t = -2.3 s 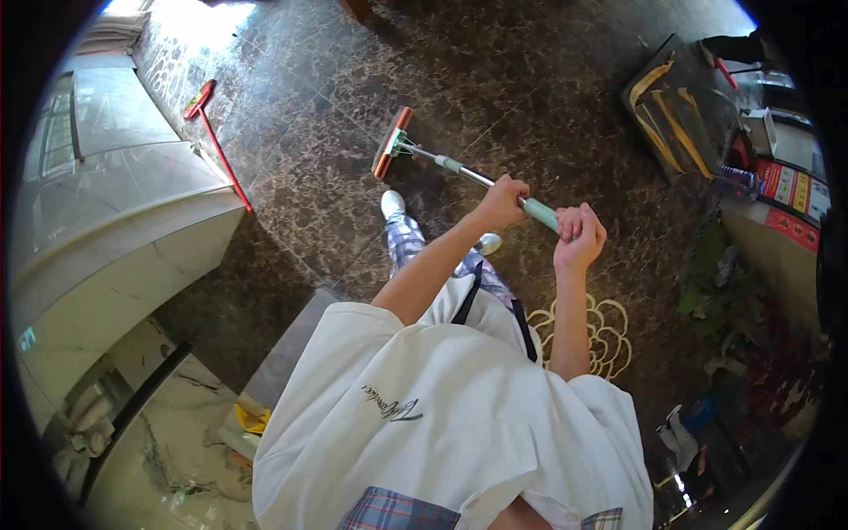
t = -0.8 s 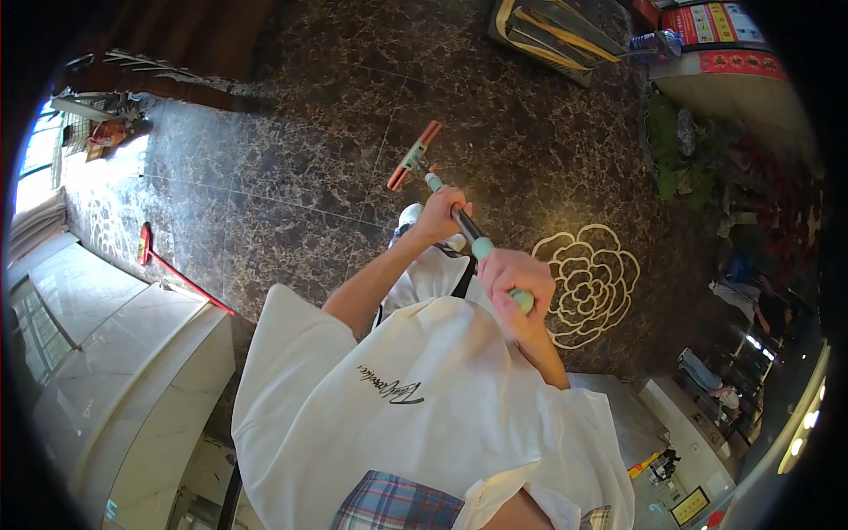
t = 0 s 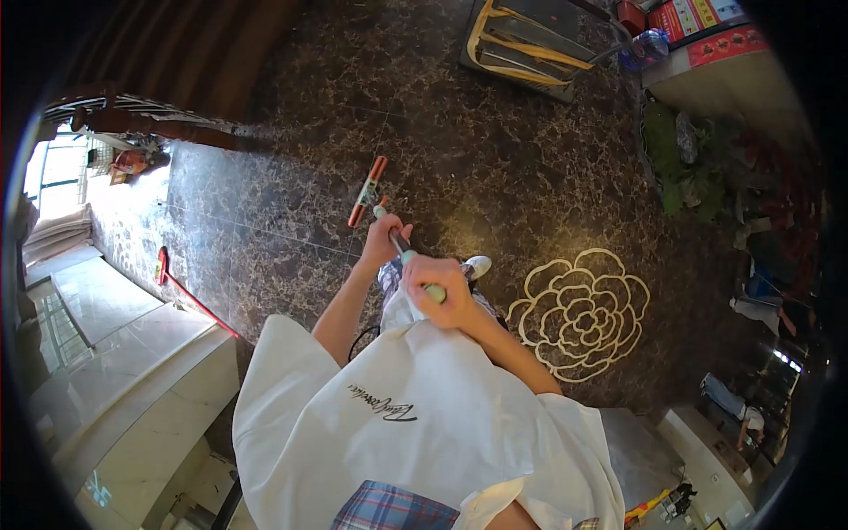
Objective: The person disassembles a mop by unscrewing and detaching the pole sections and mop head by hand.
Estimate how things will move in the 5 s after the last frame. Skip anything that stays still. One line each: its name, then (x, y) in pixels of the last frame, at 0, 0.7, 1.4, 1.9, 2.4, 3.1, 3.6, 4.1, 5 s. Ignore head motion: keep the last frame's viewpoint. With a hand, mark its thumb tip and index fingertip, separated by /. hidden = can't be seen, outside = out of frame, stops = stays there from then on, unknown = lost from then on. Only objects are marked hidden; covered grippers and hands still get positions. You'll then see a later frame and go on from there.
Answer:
green-handled mop with orange head: (396, 238) (505, 240) (615, 201) (669, 237) (677, 256) (672, 244) (703, 251) (708, 265) (735, 314)
left hand: (412, 232)/(400, 233) (501, 236)/(494, 234) (613, 212)/(617, 210) (651, 240)/(661, 233) (652, 246)/(656, 242) (645, 224)/(644, 220) (686, 256)/(687, 252) (691, 263)/(691, 262) (726, 326)/(725, 321)
right hand: (414, 289)/(421, 294) (538, 266)/(539, 264) (674, 221)/(672, 225) (697, 256)/(698, 254) (705, 293)/(709, 291) (706, 265)/(708, 257) (729, 263)/(727, 264) (729, 277)/(729, 278) (753, 339)/(752, 339)

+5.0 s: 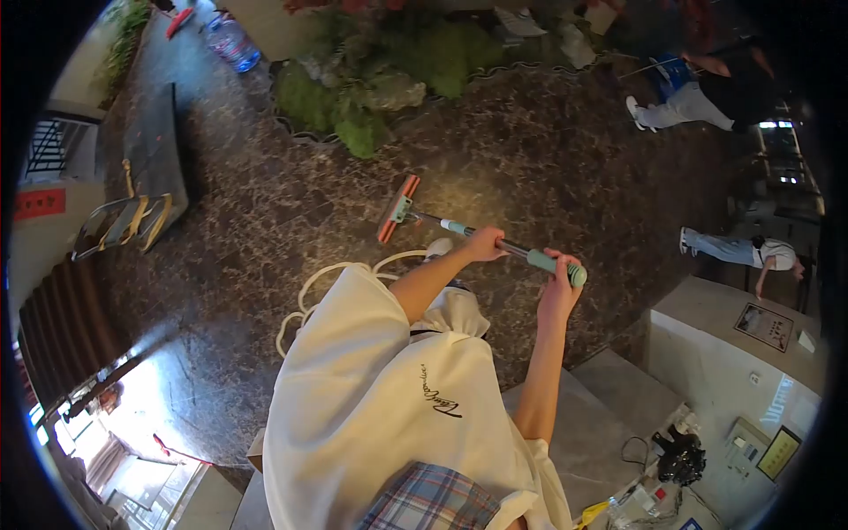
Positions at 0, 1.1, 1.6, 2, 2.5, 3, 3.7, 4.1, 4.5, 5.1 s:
green-handled mop with orange head: (474, 235) (480, 193) (582, 137) (626, 128) (631, 139) (553, 165) (575, 154) (598, 168) (633, 170) (669, 133)
left hand: (507, 253)/(494, 246) (482, 200)/(477, 198) (593, 136)/(590, 136) (626, 135)/(619, 134) (628, 148)/(618, 149) (544, 172)/(537, 178) (564, 170)/(562, 166) (574, 180)/(572, 176) (613, 180)/(609, 176) (659, 142)/(656, 141)
right hand: (561, 257)/(562, 257) (535, 187)/(538, 180) (644, 118)/(646, 113) (669, 127)/(672, 125) (684, 156)/(689, 153) (618, 176)/(621, 172) (621, 153)/(621, 149) (647, 170)/(641, 162) (672, 177)/(668, 169) (707, 136)/(708, 130)

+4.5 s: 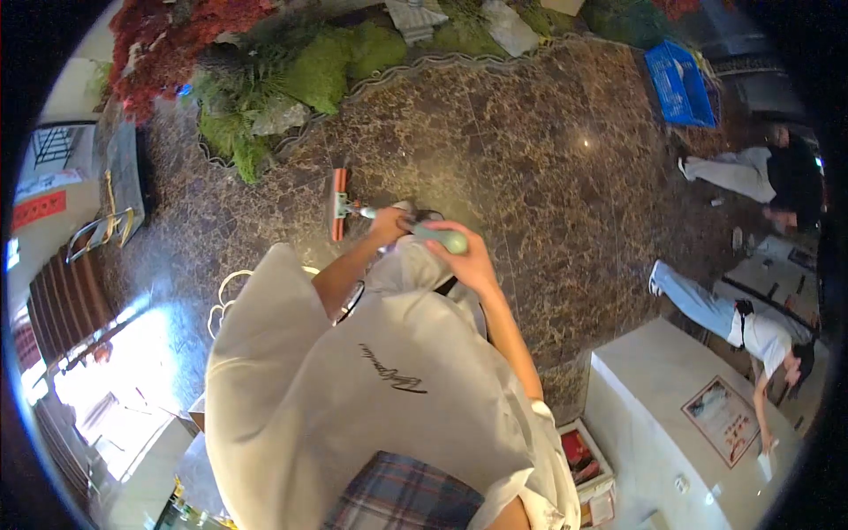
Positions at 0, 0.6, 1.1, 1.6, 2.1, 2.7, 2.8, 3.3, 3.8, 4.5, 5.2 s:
green-handled mop with orange head: (400, 224) (535, 145) (622, 116) (638, 114) (630, 125) (668, 122) (675, 118) (692, 105) (659, 128) (684, 136) (724, 134)
left hand: (408, 227)/(407, 221) (538, 159)/(537, 156) (610, 133)/(607, 132) (614, 133)/(614, 133) (599, 130)/(597, 133) (658, 137)/(652, 134) (668, 132)/(661, 128) (681, 118)/(677, 114) (663, 122)/(663, 125) (686, 135)/(685, 136) (707, 143)/(703, 143)
right hand: (429, 245)/(432, 229) (604, 148)/(613, 136) (661, 128)/(668, 127) (689, 136)/(694, 131) (678, 139)/(679, 136) (706, 123)/(708, 123) (712, 119)/(714, 119) (726, 104)/(727, 105) (730, 141)/(727, 138) (707, 275)/(706, 272) (755, 143)/(755, 137)

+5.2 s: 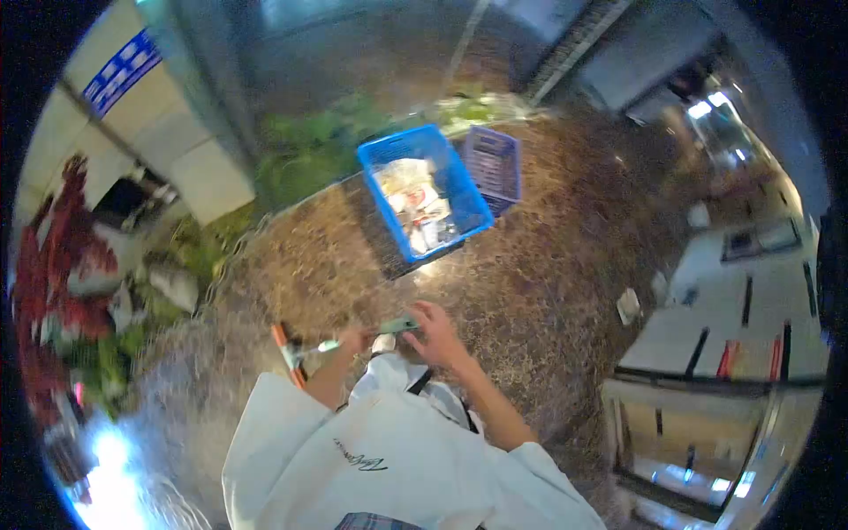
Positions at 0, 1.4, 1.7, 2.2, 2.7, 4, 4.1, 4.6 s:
green-handled mop with orange head: (351, 339) (310, 383) (275, 395) (265, 386) (279, 382) (299, 416) (305, 407) (271, 409)
left hand: (373, 339)/(369, 339) (297, 370)/(298, 375) (258, 386)/(262, 395) (239, 378)/(247, 393) (256, 397)/(269, 413) (268, 463)/(272, 468) (273, 456)/(279, 462) (243, 444)/(243, 452)
right hand: (410, 330)/(411, 311) (433, 336)/(410, 323) (434, 341)/(420, 330) (399, 344)/(389, 339) (379, 320)/(376, 316) (308, 370)/(307, 370) (319, 365)/(317, 364) (292, 374)/(291, 379)

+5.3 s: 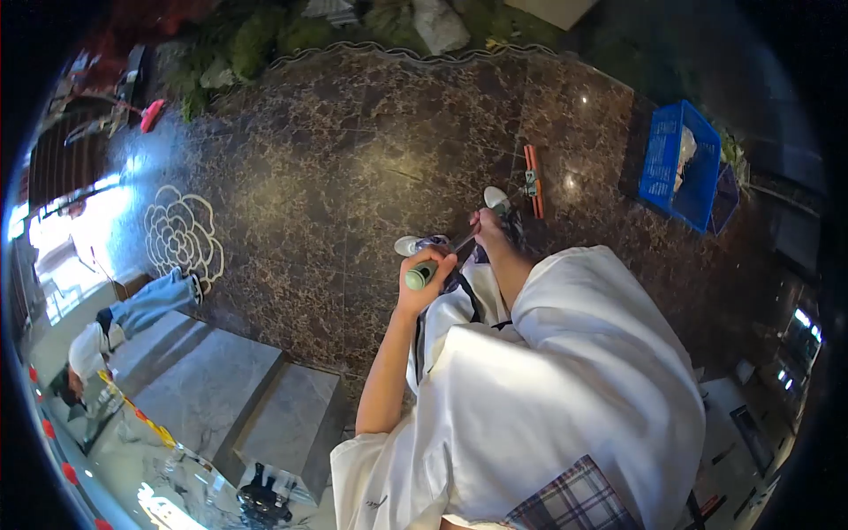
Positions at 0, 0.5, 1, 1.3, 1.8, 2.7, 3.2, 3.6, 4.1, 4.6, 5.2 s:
green-handled mop with orange head: (472, 237) (383, 232) (290, 203) (272, 178) (211, 180) (146, 189) (137, 181) (122, 194) (111, 221) (114, 195) (112, 184)
left hand: (452, 256)/(444, 264) (340, 280)/(337, 285) (235, 241)/(237, 248) (203, 204)/(204, 214) (162, 200)/(166, 205) (113, 208)/(114, 213) (101, 198)/(103, 201) (91, 214)/(93, 216) (87, 240)/(88, 241) (34, 282)/(33, 282) (40, 290)/(38, 291)
right hand: (484, 207)/(483, 207) (412, 196)/(412, 198) (326, 178)/(328, 178) (316, 164)/(318, 162) (254, 161)/(255, 168) (177, 173)/(176, 175) (171, 163)/(170, 166) (153, 178)/(152, 181) (134, 202)/(132, 202) (116, 194)/(113, 195) (114, 184)/(111, 186)

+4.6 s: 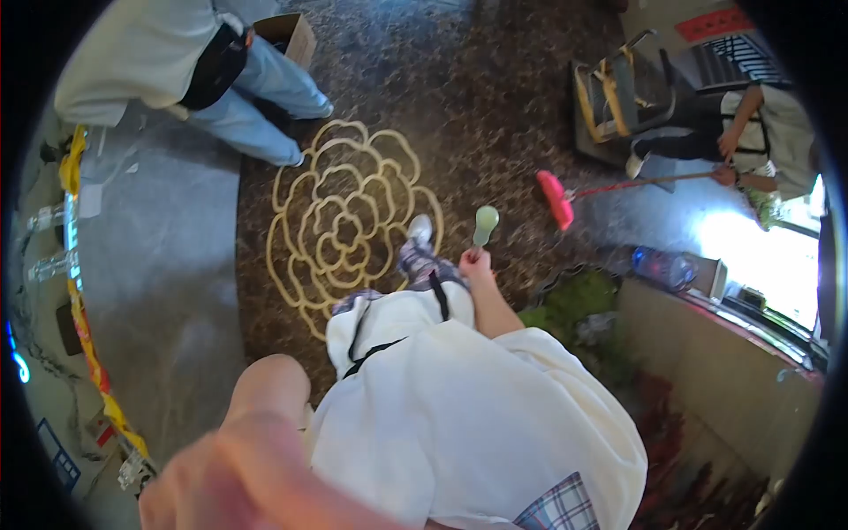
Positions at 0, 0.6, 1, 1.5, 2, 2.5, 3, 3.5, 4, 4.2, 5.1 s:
green-handled mop with orange head: (478, 249) (505, 208) (497, 122) (527, 58) (524, 34) outside outside outside outside outside outside
right hand: (479, 244)/(481, 250) (502, 202)/(501, 202) (493, 113)/(493, 114) (523, 56)/(521, 53) (522, 32)/(522, 29) outside outside outside outside outside outside

